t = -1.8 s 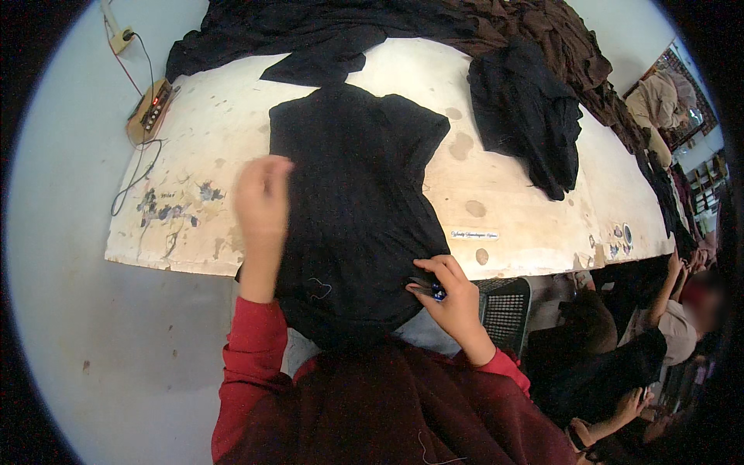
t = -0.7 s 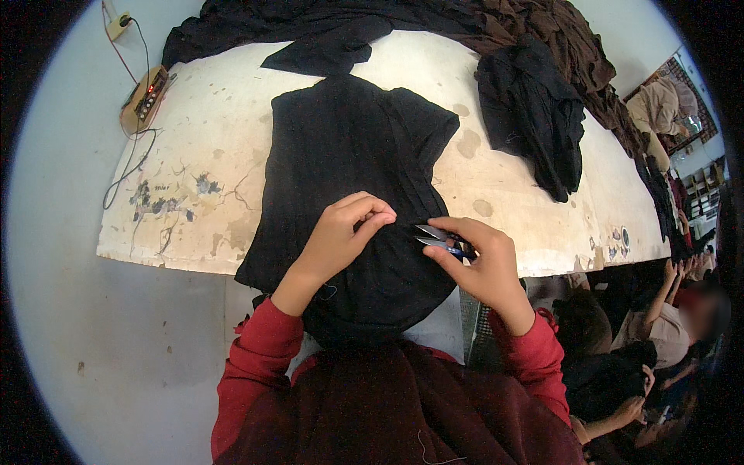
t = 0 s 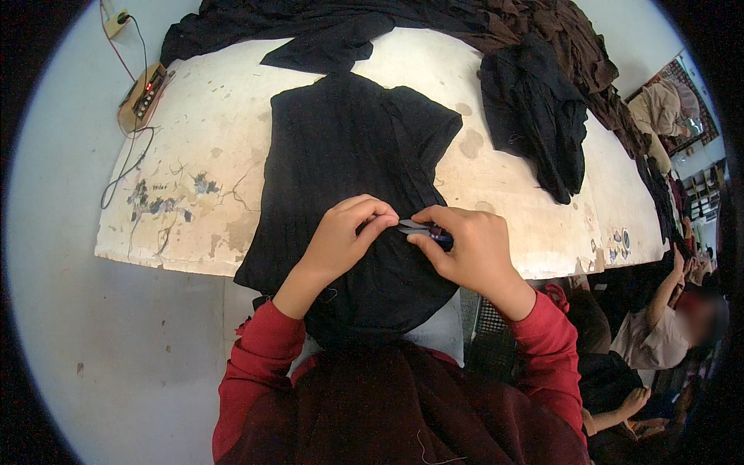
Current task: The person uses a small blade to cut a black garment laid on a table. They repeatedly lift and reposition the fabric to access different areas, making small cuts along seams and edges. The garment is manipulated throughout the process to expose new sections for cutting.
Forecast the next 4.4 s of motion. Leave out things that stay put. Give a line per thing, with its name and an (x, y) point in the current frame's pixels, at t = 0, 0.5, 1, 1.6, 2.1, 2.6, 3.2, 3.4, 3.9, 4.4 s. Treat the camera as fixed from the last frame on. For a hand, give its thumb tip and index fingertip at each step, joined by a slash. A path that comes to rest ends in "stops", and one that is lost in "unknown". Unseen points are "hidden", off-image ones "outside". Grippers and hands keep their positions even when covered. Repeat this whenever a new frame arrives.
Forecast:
blue thread snips: (428, 232) (428, 232) (425, 233) (439, 231) (418, 238) (478, 158) (505, 128) (519, 163) (410, 236) (404, 233)
left hand: (391, 219)/(388, 217) (392, 218)/(389, 218) (389, 217)/(387, 216) (379, 236)/(377, 227) (376, 222)/(372, 219) (353, 207)/(349, 208) (331, 195)/(331, 190) (336, 216)/(325, 177) (361, 227)/(359, 224) (364, 221)/(364, 220)
right hand: (414, 239)/(422, 226) (412, 239)/(419, 226) (408, 240)/(415, 226) (417, 239)/(427, 221) (404, 243)/(411, 230) (469, 149)/(467, 143) (491, 121)/(491, 109) (496, 153)/(506, 134) (392, 251)/(393, 225) (388, 240)/(396, 227)

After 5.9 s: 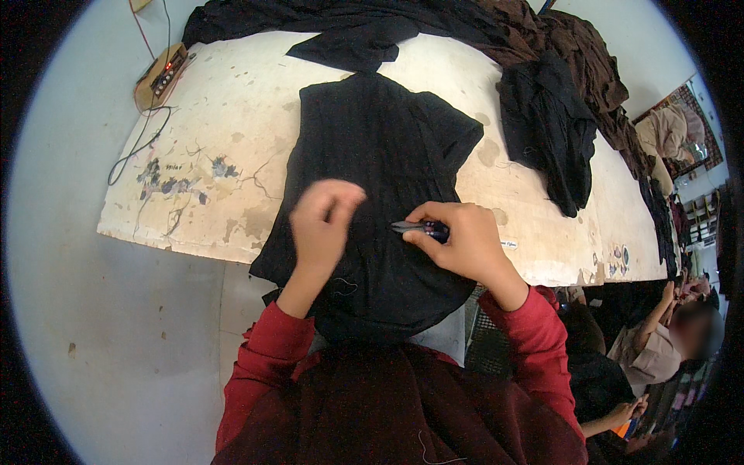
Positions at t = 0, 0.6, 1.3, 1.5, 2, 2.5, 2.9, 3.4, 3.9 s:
blue thread snips: (423, 229) (432, 226) (413, 234) (416, 229) (417, 230) (396, 232) (392, 234) (388, 229) (405, 223)
left hand: (342, 192)/(344, 190) (372, 232)/(369, 226) (368, 221)/(366, 219) (363, 224)/(357, 218) (357, 227)/(354, 224) (355, 222)/(354, 221) (351, 219)/(352, 223) (332, 212)/(336, 213) (349, 237)/(360, 214)
right hand: (408, 236)/(415, 223) (410, 236)/(417, 219) (394, 242)/(404, 228) (395, 238)/(405, 225) (396, 239)/(406, 225) (380, 241)/(390, 227) (374, 242)/(385, 231) (371, 238)/(381, 225) (383, 235)/(390, 215)

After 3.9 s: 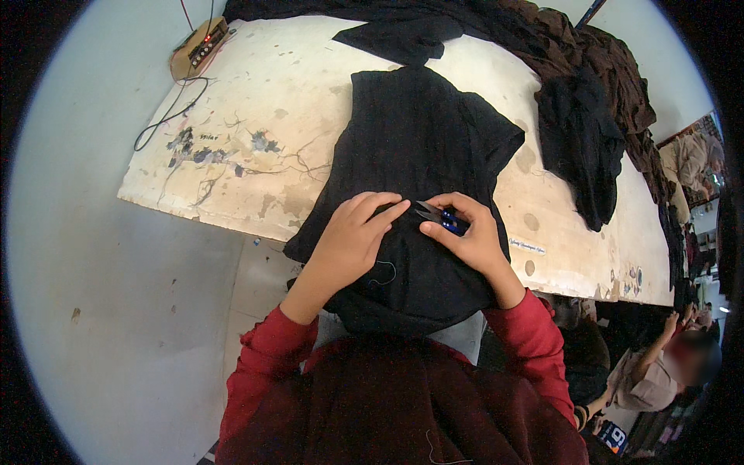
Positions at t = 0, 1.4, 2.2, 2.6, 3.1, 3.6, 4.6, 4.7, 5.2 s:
blue thread snips: (443, 217) (438, 223) (421, 236) (441, 225) (436, 226) (437, 228) (411, 229) (419, 219) (433, 210)
left hand: (387, 226)/(401, 203) (388, 243)/(380, 230) (377, 225)/(372, 223) (391, 233)/(386, 224) (298, 185)/(291, 165) (369, 231)/(361, 226) (331, 199)/(330, 195) (309, 192)/(305, 181) (370, 241)/(373, 217)
right hand: (421, 227)/(429, 208) (418, 233)/(424, 216) (404, 244)/(413, 232) (417, 231)/(425, 218) (417, 235)/(425, 219) (416, 238)/(423, 220) (389, 235)/(401, 224) (395, 226)/(409, 213) (410, 218)/(422, 201)

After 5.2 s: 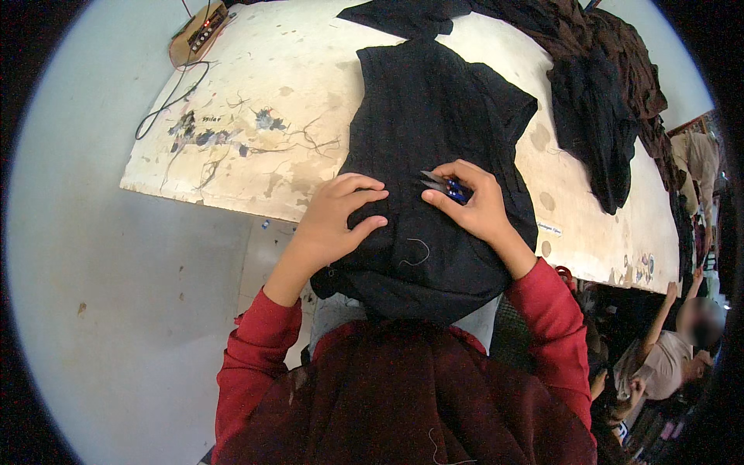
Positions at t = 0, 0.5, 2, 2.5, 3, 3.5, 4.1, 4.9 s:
black pleated garment: (430, 178) (433, 178) (451, 177) (451, 179) (449, 180) (451, 179) (453, 180) (458, 183)
blue thread snips: (448, 187) (436, 198) (457, 203) (430, 220) (438, 210) (412, 213) (446, 218) (412, 221)
left hand: (382, 220)/(385, 195) (382, 200)/(376, 197) (388, 207)/(383, 203) (385, 208)/(382, 202) (374, 213)/(371, 210) (371, 206)/(370, 206) (379, 232)/(376, 210) (371, 214)/(368, 210)
right hand: (423, 196)/(436, 178) (415, 209)/(422, 192) (435, 214)/(441, 191) (412, 225)/(422, 216) (418, 219)/(427, 205) (392, 222)/(405, 212) (425, 228)/(437, 205) (397, 229)/(410, 217)

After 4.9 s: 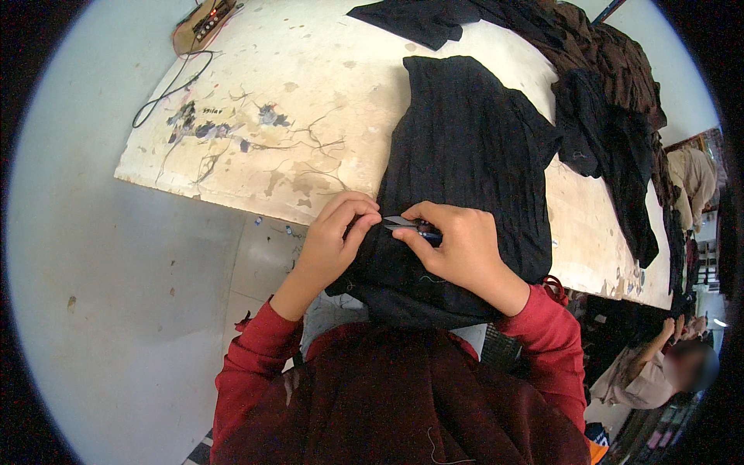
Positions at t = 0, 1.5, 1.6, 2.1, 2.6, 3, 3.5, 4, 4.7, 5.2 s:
black pleated garment: (463, 191) (470, 194) (469, 193) (467, 192) (467, 189) (478, 194) (487, 203) (531, 190) (447, 185) (425, 200)
blue thread snips: (415, 227) (453, 229) (431, 233) (408, 227) (447, 222) (474, 247) (543, 198) (669, 174) (644, 174) (530, 263)
left hand: (373, 218)/(370, 213) (372, 221)/(370, 221) (370, 220)/(370, 218) (368, 218)/(368, 215) (228, 174)/(210, 163) (375, 208)/(369, 198) (372, 197)/(374, 180) (449, 128)/(449, 127) (325, 2)/outside (342, 207)/(346, 149)
right hand: (399, 234)/(412, 223) (434, 240)/(442, 216) (412, 243)/(424, 222) (390, 233)/(402, 220) (425, 227)/(437, 209) (455, 245)/(462, 223) (524, 187)/(542, 179) (645, 146)/(643, 111) (631, 152)/(642, 142) (514, 258)/(533, 239)

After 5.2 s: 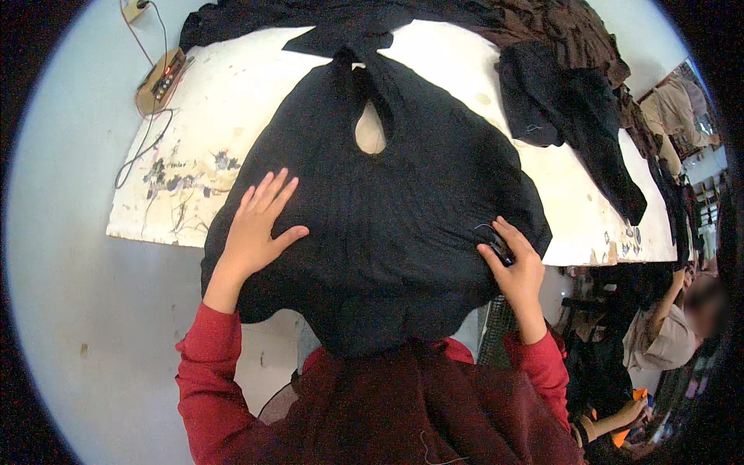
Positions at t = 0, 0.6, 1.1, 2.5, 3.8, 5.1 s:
blue thread snips: (499, 248) (520, 211) (422, 239) (399, 238) stops
left hand: (301, 231)/(294, 178) (373, 260)/(360, 208) (367, 238)/(364, 233) (339, 236)/(343, 227) (355, 238)/(352, 235) (353, 242)/(348, 238)
right hand: (481, 246)/(497, 223) (502, 199)/(503, 193) (405, 254)/(406, 225) (383, 248)/(393, 232) (388, 249)/(396, 231) (382, 244)/(391, 228)

